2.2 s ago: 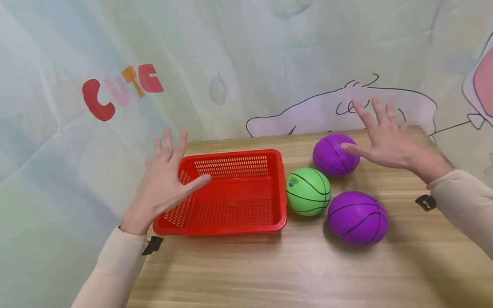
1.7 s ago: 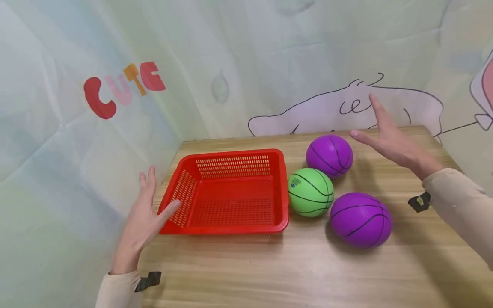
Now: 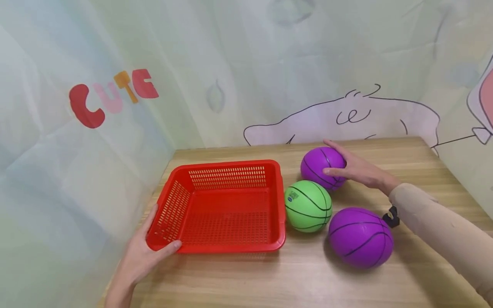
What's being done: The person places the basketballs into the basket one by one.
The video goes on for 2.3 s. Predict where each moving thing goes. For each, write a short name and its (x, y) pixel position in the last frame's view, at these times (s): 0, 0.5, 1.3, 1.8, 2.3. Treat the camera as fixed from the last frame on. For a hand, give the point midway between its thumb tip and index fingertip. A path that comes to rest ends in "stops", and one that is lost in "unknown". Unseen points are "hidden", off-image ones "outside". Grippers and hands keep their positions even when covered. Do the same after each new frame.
purple basketball: (324, 169) (323, 168) (328, 164) (338, 152) (335, 168)
right hand: (314, 155) (314, 158) (319, 152) (327, 137) (318, 133)

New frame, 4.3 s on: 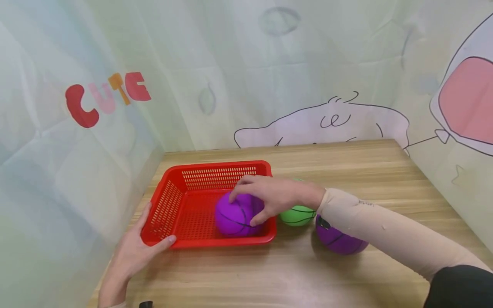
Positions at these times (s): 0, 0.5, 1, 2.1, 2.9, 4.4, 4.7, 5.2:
purple basketball: (239, 214) (240, 214) (242, 188) stops
right hand: (230, 212) (235, 209) (251, 174) (360, 154) (358, 187) (339, 218) (335, 219) (333, 218)

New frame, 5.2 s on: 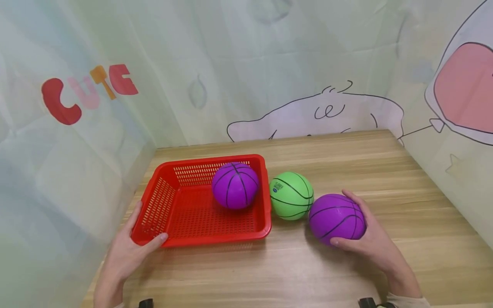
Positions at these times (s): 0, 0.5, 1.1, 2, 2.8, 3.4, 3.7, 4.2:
purple basketball: (337, 221) (344, 212) (344, 186) (296, 161) (225, 170) (190, 190) (180, 201) (176, 213)
right hand: (329, 212) (335, 203) (336, 179) (288, 156) (219, 162) (184, 184) (174, 197) (170, 206)

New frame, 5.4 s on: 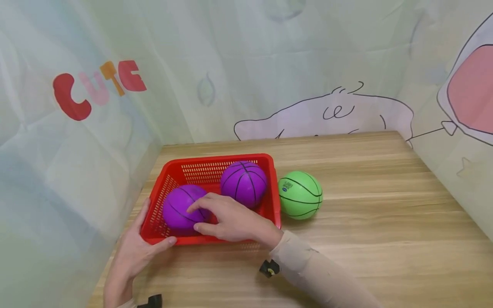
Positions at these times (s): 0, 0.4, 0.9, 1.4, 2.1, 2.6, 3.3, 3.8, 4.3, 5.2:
purple basketball: (187, 209) (198, 190) stops
right hand: (185, 219) (189, 215) (199, 203) (215, 173) (276, 140) (310, 132) (315, 143) (308, 156) (300, 169) (287, 185)

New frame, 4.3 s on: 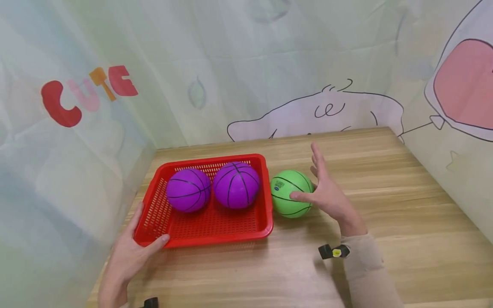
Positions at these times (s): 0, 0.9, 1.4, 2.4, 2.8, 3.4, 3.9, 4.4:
green basketball: (292, 193) (291, 193) (291, 193) (303, 178) (307, 165) (288, 159) (258, 163) (227, 174)
right hand: (291, 168) (280, 184) (278, 184) (294, 166) (298, 155) (281, 150) (250, 154) (218, 166)

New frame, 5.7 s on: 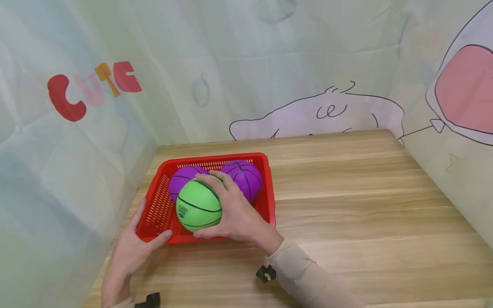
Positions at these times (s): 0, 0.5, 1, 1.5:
right hand: (187, 203) (193, 202) (218, 189) (258, 169)

